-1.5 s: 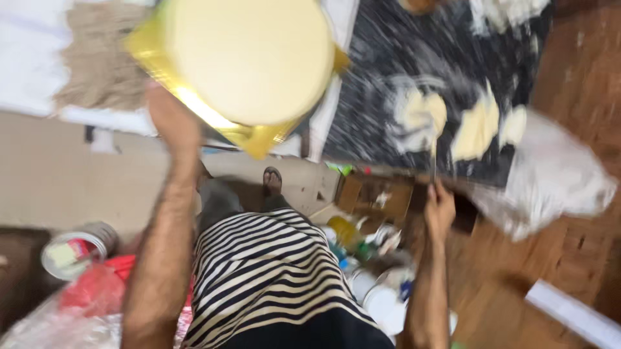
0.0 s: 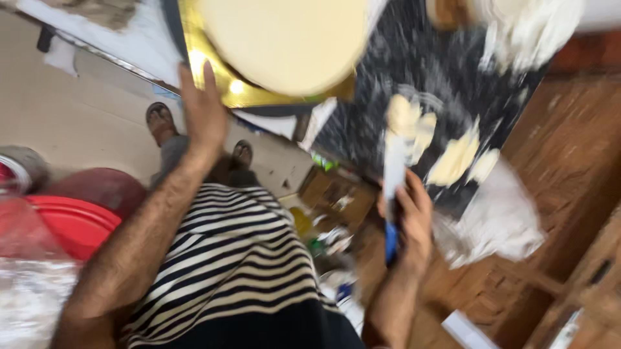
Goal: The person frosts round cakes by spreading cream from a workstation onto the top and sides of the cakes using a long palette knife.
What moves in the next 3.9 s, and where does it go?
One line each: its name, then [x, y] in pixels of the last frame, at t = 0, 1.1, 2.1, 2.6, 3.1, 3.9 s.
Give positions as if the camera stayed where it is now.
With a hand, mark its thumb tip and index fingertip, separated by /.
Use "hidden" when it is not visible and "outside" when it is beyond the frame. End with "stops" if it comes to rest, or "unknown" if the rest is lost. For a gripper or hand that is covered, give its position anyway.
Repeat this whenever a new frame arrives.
round frosted cake on gold board: [281, 34] [270, 16] [322, 19] outside outside outside
long palette knife with blue handle: [394, 179] outside [483, 161] [447, 190] [443, 187] [399, 141]
black round cake turntable: [272, 58] [248, 8] [280, 41] [267, 12] outside outside
left hand: [207, 63]/[182, 58] [245, 56]/[238, 48] outside unknown
right hand: [398, 189]/[397, 170] outside [457, 219]/[480, 183] [433, 228]/[447, 213] [433, 207]/[444, 197] [369, 162]/[388, 153]

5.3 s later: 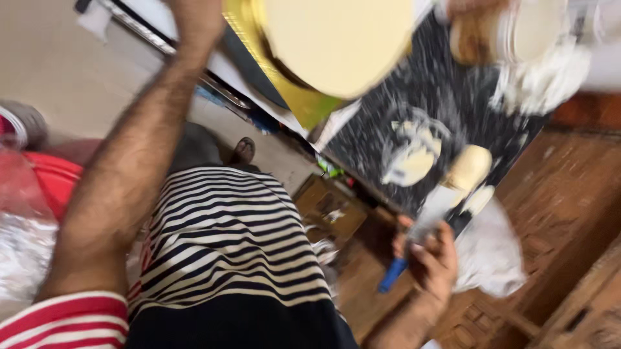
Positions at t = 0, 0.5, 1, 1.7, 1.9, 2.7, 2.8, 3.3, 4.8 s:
round frosted cake on gold board: hidden [359, 6] outside outside outside [378, 39] [341, 34] outside [424, 72]
long palette knife with blue handle: [434, 213] outside outside outside [376, 2] [447, 207] [431, 196] [425, 172] [527, 142]
black round cake turntable: hidden outside outside outside outside [353, 53] [325, 50] [298, 8] [380, 50]
right hand: [414, 247]/[434, 218] [451, 0]/outside outside outside [420, 5]/outside [432, 229]/[443, 220] [418, 217]/[428, 209] [422, 192]/[430, 183] [550, 184]/[541, 157]

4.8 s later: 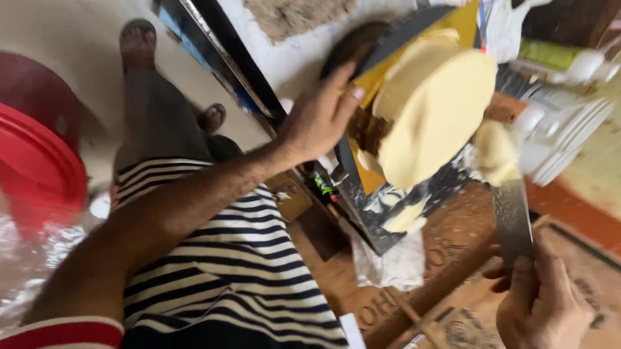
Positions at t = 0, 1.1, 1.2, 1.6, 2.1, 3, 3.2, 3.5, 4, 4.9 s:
round frosted cake on gold board: [432, 111] [395, 110] [401, 113] [410, 126] [397, 105] [367, 57] [370, 65] [418, 118] [428, 117] [417, 99]
long palette knife with blue handle: [511, 213] [380, 141] [387, 125] [383, 155] [395, 244] [381, 195] [376, 191] [371, 188] [372, 183] [390, 169]
black round cake turntable: [393, 73] [371, 96] [374, 99] [380, 114] [377, 107] [370, 86] [372, 90] [381, 96] [391, 92] [403, 101]
left hand: [353, 94]/[348, 71] [354, 58]/[351, 45] [356, 64]/[354, 55] [387, 56]/[380, 63] unknown
right hand: [522, 257]/[521, 232] [418, 176]/[406, 147] [423, 171]/[414, 143] [423, 205]/[404, 170] [429, 275]/[432, 245] [367, 218]/[387, 199] [367, 210]/[386, 186] [361, 207]/[379, 184] [359, 207]/[379, 185] [346, 219]/[389, 188]

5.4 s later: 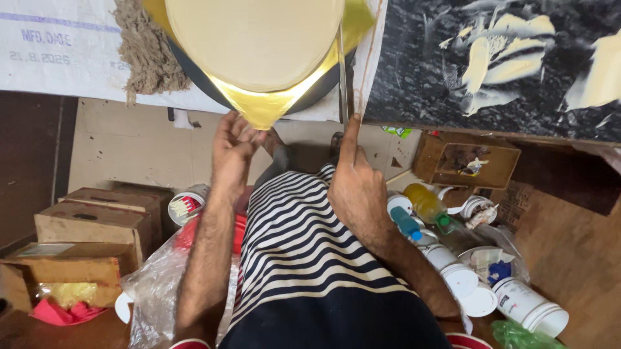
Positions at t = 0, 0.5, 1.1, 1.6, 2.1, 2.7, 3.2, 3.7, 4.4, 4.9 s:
round frosted cake on gold board: [254, 34] [273, 16] [282, 53] [71, 153] outside outside outside outside outside hidden
round frosted cake on gold board: hidden hidden hidden outside outside outside outside outside outside [196, 21]
long palette knife with blue handle: [343, 97] [440, 113] [467, 66] outside outside outside outside outside outside [604, 123]
black round cake turntable: [257, 47] [309, 32] stops
left hand: [254, 149]/[240, 106] [230, 101]/[227, 95] [235, 132]/[244, 117] [118, 214]/[116, 190] [2, 158]/[3, 141] [86, 36]/[40, 16] outside outside outside [166, 100]/[163, 67]
right hand: [342, 174]/[362, 116] [428, 157]/[436, 125] [449, 108]/[463, 77] [407, 50]/[415, 30] [328, 51]/[341, 37] [339, 32]/[355, 25] [329, 36]/[348, 23] [327, 32]/[345, 24] [308, 36]/[329, 17] [567, 155]/[607, 138]

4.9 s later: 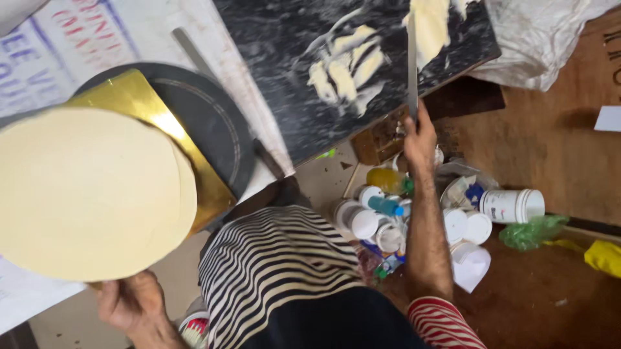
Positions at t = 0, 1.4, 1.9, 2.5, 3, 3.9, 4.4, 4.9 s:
round frosted cake on gold board: [89, 192] [88, 168] [94, 156] [112, 154] [99, 155] [106, 184] [198, 138] [236, 99]
long palette knife with blue handle: [412, 82] [376, 96] [376, 85] [312, 140] [335, 112] [377, 108] [367, 148] [197, 199]
black round cake turntable: [165, 145] [165, 145] [165, 145] [165, 145] [165, 145] [165, 145] [194, 175] [194, 151]
left hand: [101, 279]/[82, 255] [123, 257]/[127, 250] [129, 251]/[139, 248] [135, 249]/[147, 246] [123, 255]/[135, 251] [119, 256]/[122, 248] [120, 249]/[133, 240] [170, 221]/[173, 206]
right hand: [409, 114]/[421, 91] [381, 139]/[369, 114] [390, 113]/[389, 91] [326, 161]/[324, 141] [333, 148]/[345, 131] [398, 138]/[391, 121] [381, 164]/[370, 151] [226, 219]/[197, 200]

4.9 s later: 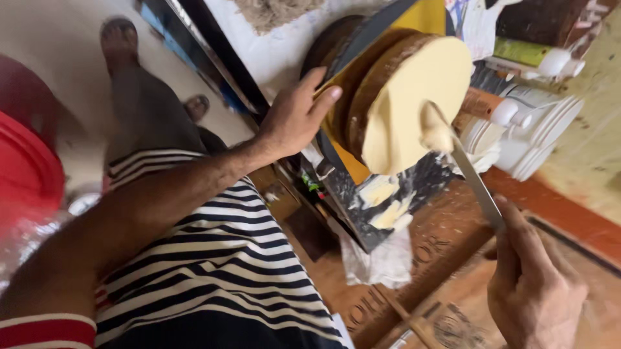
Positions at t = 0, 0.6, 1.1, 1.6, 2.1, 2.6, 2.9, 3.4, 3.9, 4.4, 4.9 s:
round frosted cake on gold board: [409, 105] [380, 118] [398, 99] [375, 90] outside outside [319, 56] [423, 108] [414, 107] [421, 95] [436, 70]
long palette knife with blue handle: [473, 179] [387, 146] [380, 170] [415, 237] [398, 198] [392, 197] [369, 207] [518, 182] [444, 93] [453, 96] [447, 195]
black round cake turntable: [364, 73] [366, 95] [362, 82] [349, 97] [295, 17] [290, 30] [327, 79] [373, 80] [385, 92] [392, 85] [386, 48]
left hand: [334, 89]/[331, 76] [347, 83]/[342, 85] [370, 34]/[362, 41] [286, 22]/outside outside outside [216, 13]/[228, 4] [340, 132]/[325, 104] [349, 146]/[338, 130] [350, 134]/[345, 113] [356, 48]/[352, 36]
right hand: [502, 233]/[504, 199] [440, 174]/[415, 145] [443, 204]/[408, 173] [403, 255]/[411, 244] [378, 214]/[392, 207] [379, 220]/[390, 208] [369, 218]/[372, 204] [531, 227]/[538, 192] [511, 127]/[468, 101] [519, 130]/[483, 105] [480, 236]/[471, 207]

